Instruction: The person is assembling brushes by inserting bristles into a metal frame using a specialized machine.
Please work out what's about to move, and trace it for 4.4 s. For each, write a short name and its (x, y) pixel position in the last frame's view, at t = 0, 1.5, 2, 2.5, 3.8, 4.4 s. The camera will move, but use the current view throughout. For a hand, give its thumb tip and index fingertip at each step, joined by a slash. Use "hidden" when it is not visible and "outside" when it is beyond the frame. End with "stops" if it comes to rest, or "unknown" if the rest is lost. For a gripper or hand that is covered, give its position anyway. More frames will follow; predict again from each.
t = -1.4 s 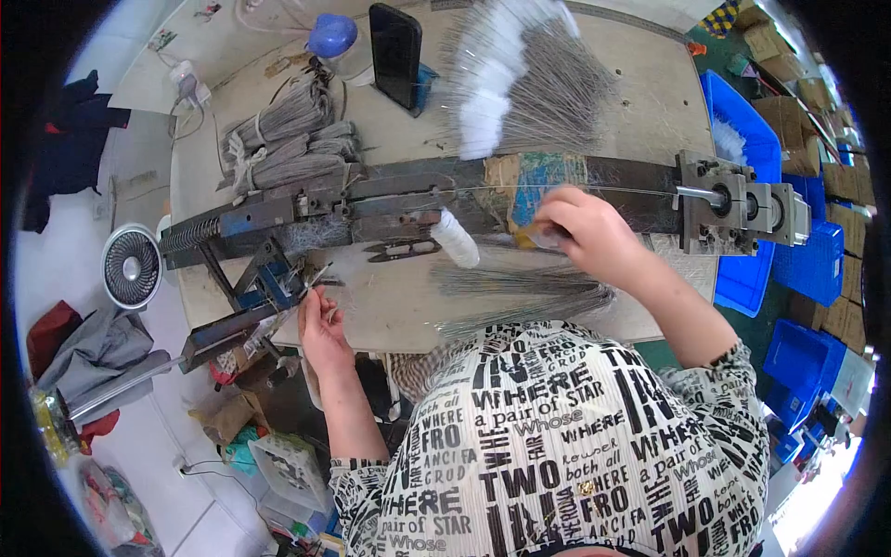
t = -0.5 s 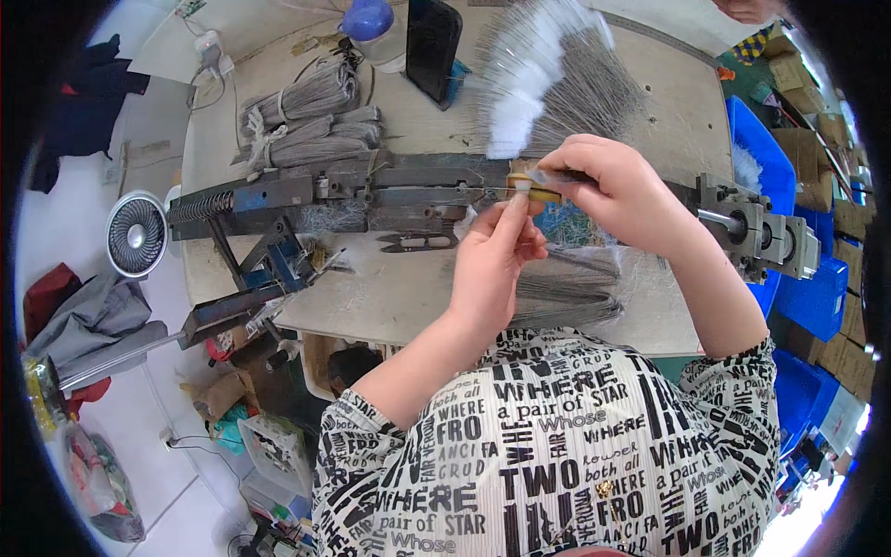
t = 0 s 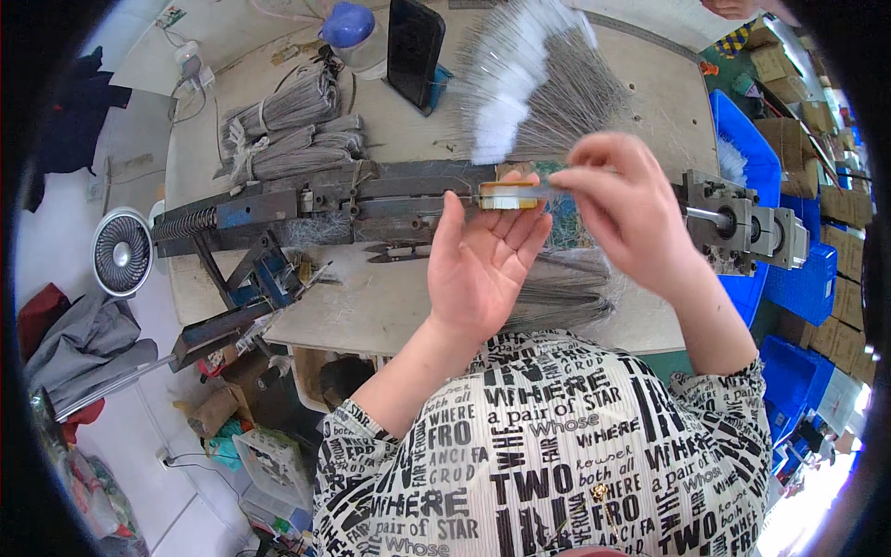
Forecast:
flat steel plate: (536, 187) (514, 222) (520, 198) (530, 199) hidden hidden
yellow bristle holder: (508, 195) (508, 192) (510, 193) hidden (512, 217) (512, 217)
tuft of white bristles: (504, 201) (507, 198) (509, 199) hidden (546, 178) (546, 178)
right hand: (581, 203)/(567, 181) (577, 221)/(557, 210) (573, 202)/(563, 189) (576, 209)/(560, 190) (605, 292)/(605, 281) (638, 264)/(637, 246)

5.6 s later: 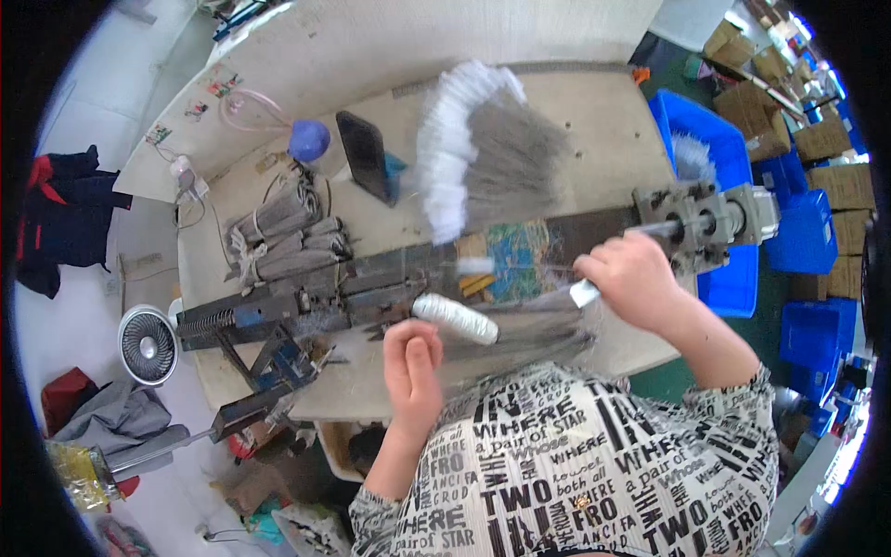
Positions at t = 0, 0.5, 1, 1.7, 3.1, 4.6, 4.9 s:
flat steel plate: (585, 292) (545, 300) (502, 307) (576, 274) (549, 321) (505, 242) (499, 252)
yellow bristle holder: (477, 284) (477, 284) (477, 284) (477, 284) (477, 284) (479, 259) (478, 264)
white wrapped lever handle: (457, 319) (437, 303) (474, 323) (470, 328) (453, 313) stops
wire brush stem: (406, 283) (508, 265) (594, 251) (541, 260) (548, 249) stops
left hand: (409, 342)/(431, 330) (523, 305)/(518, 299) (460, 310)/(450, 310) (448, 310)/(440, 305) (363, 345)/(376, 340) (462, 276)/(487, 276) (429, 269)/(486, 251)
right hand: (600, 277)/(594, 272) (623, 184)/(605, 155) (506, 300)/(485, 283) (587, 271)/(582, 258) (530, 301)/(499, 293) (498, 254)/(484, 242) (506, 253)/(488, 245)

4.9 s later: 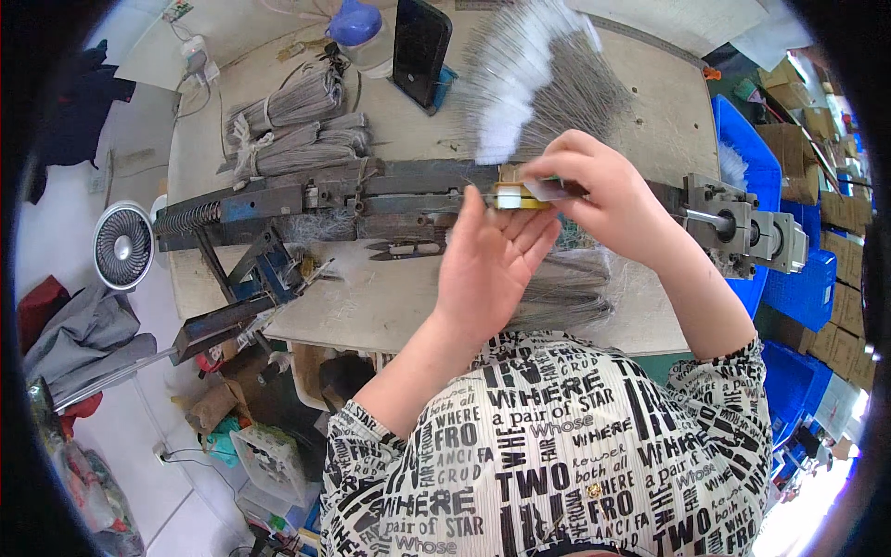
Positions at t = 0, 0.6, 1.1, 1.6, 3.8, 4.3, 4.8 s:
flat steel plate: (548, 188) (516, 203) (519, 203) (513, 202) hidden hidden hidden
left hand: (466, 188)/(531, 184) (452, 193)/(519, 177) (453, 192)/(518, 177) (452, 191)/(517, 176) (283, 334)/(291, 325) (333, 293)/(349, 269) (708, 255)/(727, 176)
right hand: (556, 192)/(538, 178) (578, 213)/(562, 195) (584, 209)/(573, 196) (576, 205)/(558, 190) (597, 278)/(591, 261) (603, 280)/(597, 266) (608, 284)/(605, 266)

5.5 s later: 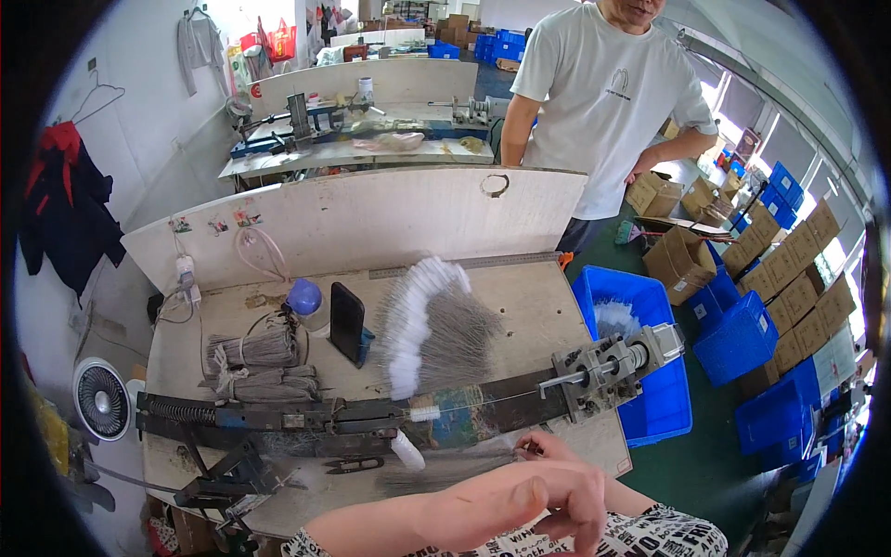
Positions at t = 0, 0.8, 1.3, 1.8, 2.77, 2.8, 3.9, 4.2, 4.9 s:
flat steel plate: hidden (552, 421) (506, 427) (518, 362) (423, 422) (424, 422) (466, 450) (509, 366) (440, 402)
yellow bristle holder: hidden (414, 414) (414, 414) (414, 414) hidden hidden (446, 453) (467, 374) (428, 414)
wire brush stem: hidden hidden hidden (471, 427) hidden hidden (469, 407) stops
tuft of white bristles: hidden hidden hidden hidden hidden hidden hidden (491, 424) (416, 416)
left hand: (511, 476)/(567, 545) (420, 482)/(424, 467) (401, 464)/(415, 459) (424, 454)/(423, 451) (429, 445)/(414, 432) (429, 444)/(414, 432) (293, 490)/(303, 489) (486, 436)/(491, 440) (409, 414)/(432, 413)
right hand: (520, 459)/(518, 450) (500, 432)/(484, 420) (502, 418)/(493, 407) (508, 361)/(496, 348) (424, 420)/(410, 414) (425, 419)/(410, 413) (461, 447)/(442, 430) (485, 385)/(471, 371) (443, 405)/(432, 398)

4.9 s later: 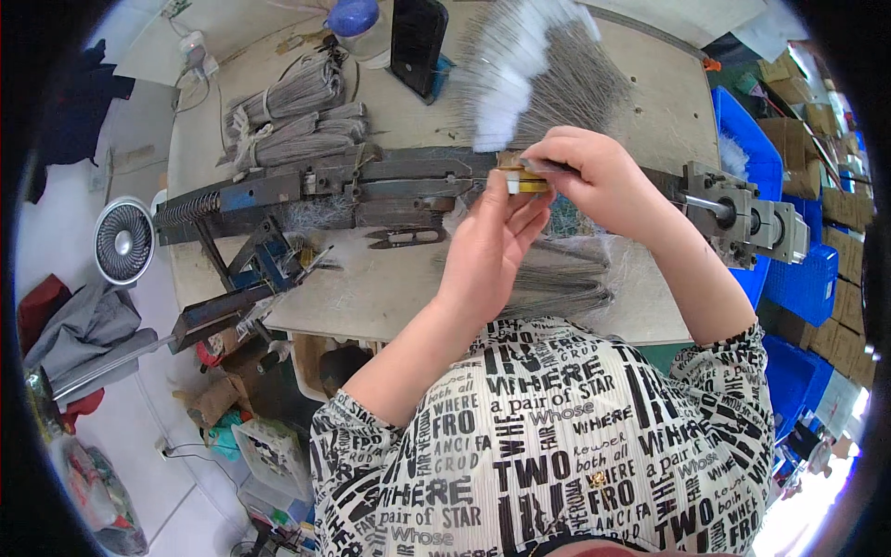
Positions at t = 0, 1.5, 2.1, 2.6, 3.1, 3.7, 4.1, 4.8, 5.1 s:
flat steel plate: (547, 167) (513, 193) (567, 229) (616, 257) (607, 283) (725, 265) (693, 245) (636, 216) hidden
yellow bristle holder: (523, 181) (503, 179) (501, 177) (493, 185) (510, 188) stops
wire brush stem: (581, 187) (581, 187) (581, 187) (581, 187) (581, 187) (581, 187) (581, 187) (586, 149) hidden
wire brush stem: hidden hidden hidden hidden hidden hidden hidden (418, 187) (608, 232)
tuft of white bristles: (512, 184) (507, 180) (504, 182) (513, 179) (531, 180) (531, 180) (531, 180) (542, 91) hidden
left hand: (499, 176)/(530, 181) (451, 172)/(518, 160) (450, 169)/(513, 158) (451, 172)/(505, 167) (298, 322)/(308, 307) (290, 317)/(310, 301) (391, 271)/(425, 260) (413, 247)/(435, 244) (543, 241)/(537, 236)
right hand: (550, 173)/(536, 159) (575, 203)/(559, 190) (577, 195)/(572, 177) (600, 234)/(598, 207) (607, 286)/(606, 277) (680, 245)/(682, 243) (543, 258)/(531, 228) (642, 209)/(639, 197) (688, 132)/(678, 104)

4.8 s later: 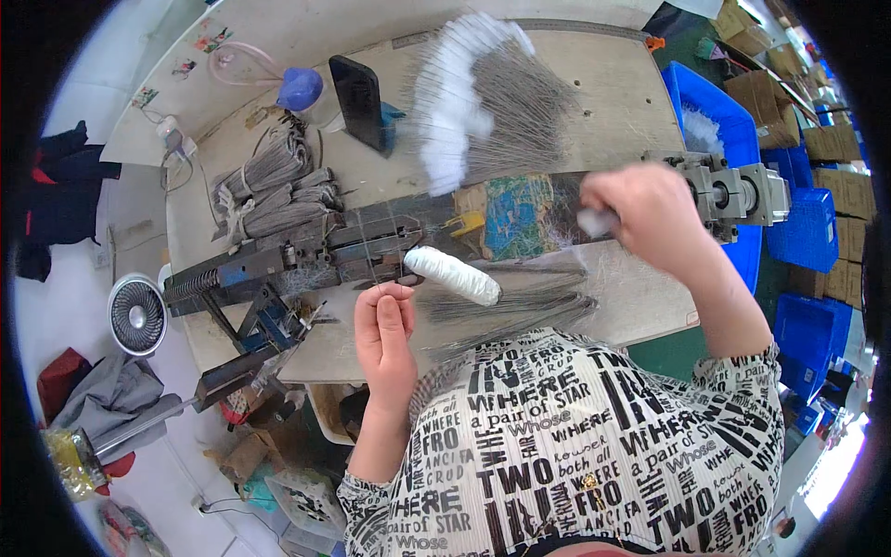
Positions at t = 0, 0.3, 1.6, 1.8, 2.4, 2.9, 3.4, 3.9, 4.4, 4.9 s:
flat steel plate: (596, 221) hidden hidden (521, 278) (477, 249) (480, 251) (500, 248) (497, 258) (569, 271) (627, 202)
yellow bristle holder: (466, 223) (466, 223) (466, 223) (466, 223) hidden hidden hidden (483, 234) (542, 262) (597, 221)
white wrapped lever handle: (452, 274) (434, 256) (426, 269) stops
wire brush stem: (379, 244) (568, 247) (551, 212) stops
tuft of white bristles: hidden hidden hidden hidden hidden hidden hidden hidden (328, 336) (560, 245)
left hand: (382, 298)/(404, 292) (501, 270)/(495, 266) (452, 270)/(437, 258) (338, 316)/(353, 310) (313, 329)/(319, 324) (313, 325)/(325, 321) (314, 327)/(326, 322) (315, 327)/(326, 323) (328, 336)/(341, 336) (547, 249)/(546, 254)
right hand: (600, 213)/(595, 203) (620, 125)/(604, 99) (481, 235)/(450, 222) (519, 270)/(490, 252) (491, 244)/(459, 213) (491, 245)/(460, 216) (515, 250)/(494, 215) (511, 257)/(489, 224) (558, 279)/(529, 247) (617, 222)/(594, 211)

